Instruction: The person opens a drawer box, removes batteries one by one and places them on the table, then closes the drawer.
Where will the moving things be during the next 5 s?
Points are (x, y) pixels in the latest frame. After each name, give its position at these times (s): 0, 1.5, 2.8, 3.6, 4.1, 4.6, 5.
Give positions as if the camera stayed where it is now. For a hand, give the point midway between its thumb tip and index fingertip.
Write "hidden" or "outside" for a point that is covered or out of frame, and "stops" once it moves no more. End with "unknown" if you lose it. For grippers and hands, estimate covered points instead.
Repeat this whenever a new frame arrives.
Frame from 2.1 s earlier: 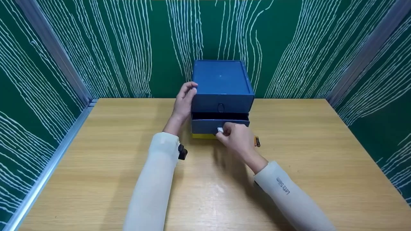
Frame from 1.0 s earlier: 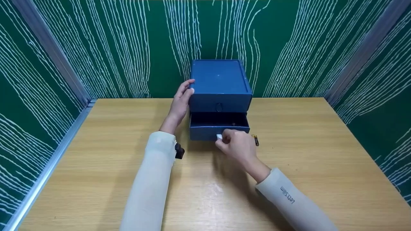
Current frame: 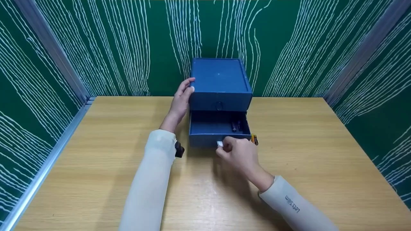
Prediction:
right hand: (231, 147) (232, 154) (231, 159) (233, 159) (243, 146) (249, 133) (246, 128)

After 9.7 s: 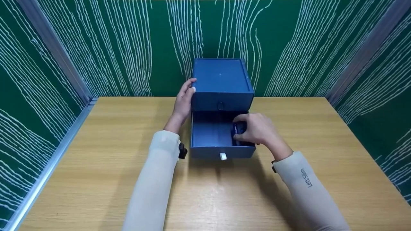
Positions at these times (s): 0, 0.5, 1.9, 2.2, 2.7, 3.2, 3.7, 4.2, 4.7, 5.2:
purple battery: (234, 129) (236, 129) (240, 126) (241, 125) (243, 123) (246, 123) (250, 121) (254, 121) (257, 123) (259, 124)
right hand: (243, 128) (243, 127) (247, 125) (249, 124) (249, 124) (252, 123) (257, 121) (260, 122) (263, 123) (266, 125)

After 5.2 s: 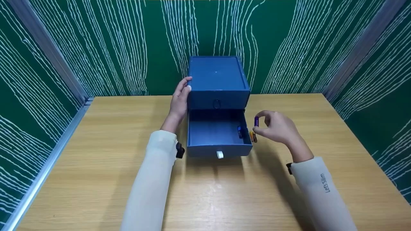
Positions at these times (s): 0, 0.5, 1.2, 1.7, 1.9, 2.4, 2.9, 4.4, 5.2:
purple battery: (256, 121) (258, 123) (260, 124) (260, 127) (260, 126) (260, 128) (261, 129) (262, 132) (260, 135)
right hand: (263, 122) (265, 124) (266, 125) (267, 127) (267, 127) (267, 128) (267, 129) (268, 133) (267, 134)

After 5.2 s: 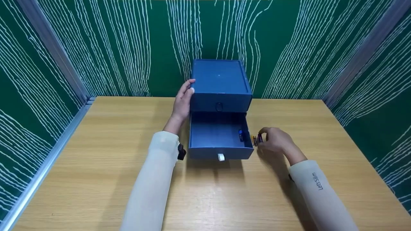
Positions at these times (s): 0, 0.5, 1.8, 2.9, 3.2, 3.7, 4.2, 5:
right hand: (268, 138) (268, 139) (268, 139) (270, 136) (270, 134) (268, 131) (264, 127) (256, 122)

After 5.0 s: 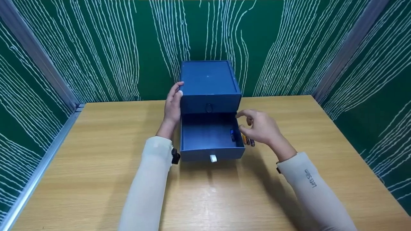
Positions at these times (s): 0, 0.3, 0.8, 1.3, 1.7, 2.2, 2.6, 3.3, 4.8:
right hand: (246, 121) (240, 126) (237, 131) (237, 132) (238, 133) (241, 132) (243, 133) unknown

